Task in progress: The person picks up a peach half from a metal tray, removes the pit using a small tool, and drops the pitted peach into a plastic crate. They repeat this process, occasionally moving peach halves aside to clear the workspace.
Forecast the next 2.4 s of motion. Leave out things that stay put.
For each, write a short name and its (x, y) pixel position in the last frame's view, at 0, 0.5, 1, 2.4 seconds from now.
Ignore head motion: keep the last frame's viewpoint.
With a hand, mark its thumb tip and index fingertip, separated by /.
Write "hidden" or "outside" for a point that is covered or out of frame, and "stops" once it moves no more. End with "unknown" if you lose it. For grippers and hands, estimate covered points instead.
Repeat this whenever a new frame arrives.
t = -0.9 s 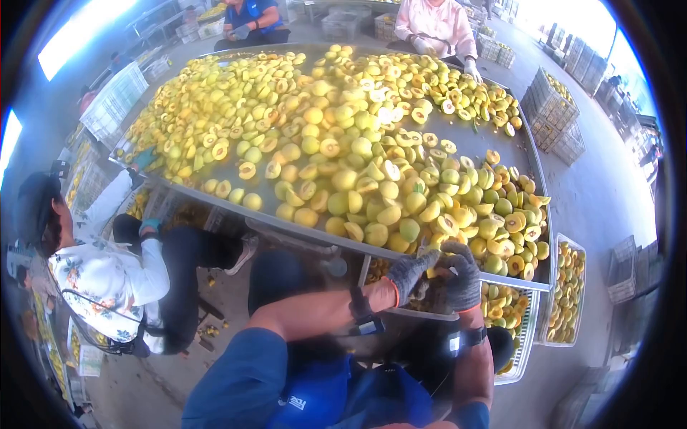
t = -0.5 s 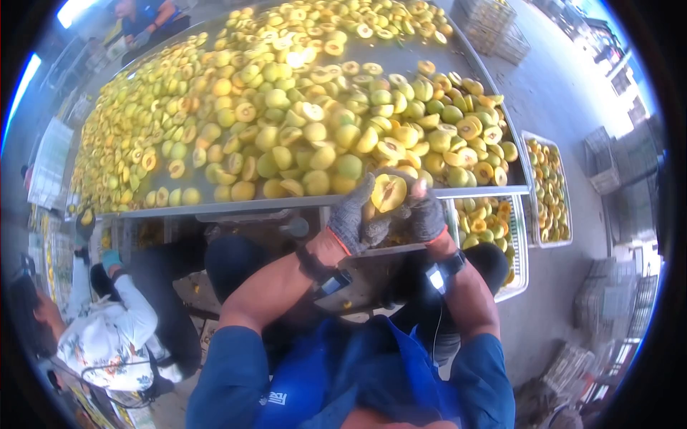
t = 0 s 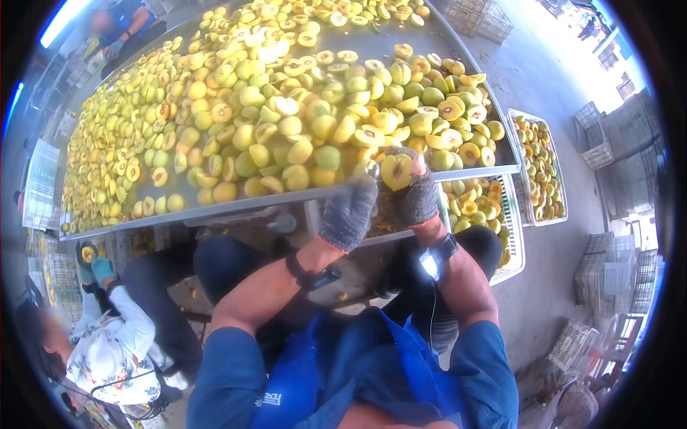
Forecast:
yellow peach half: (396, 172) (397, 177) (399, 189) (393, 180)
small metal pitting tool: (371, 171) (387, 183) (388, 200) (389, 203)
left hand: (372, 187)/(375, 185) (390, 197)/(388, 195) (388, 213)/(386, 205) (388, 195)/(395, 205)
right hand: (420, 158)/(392, 151) (415, 165)/(389, 159) (398, 166)/(385, 175) (406, 160)/(383, 169)

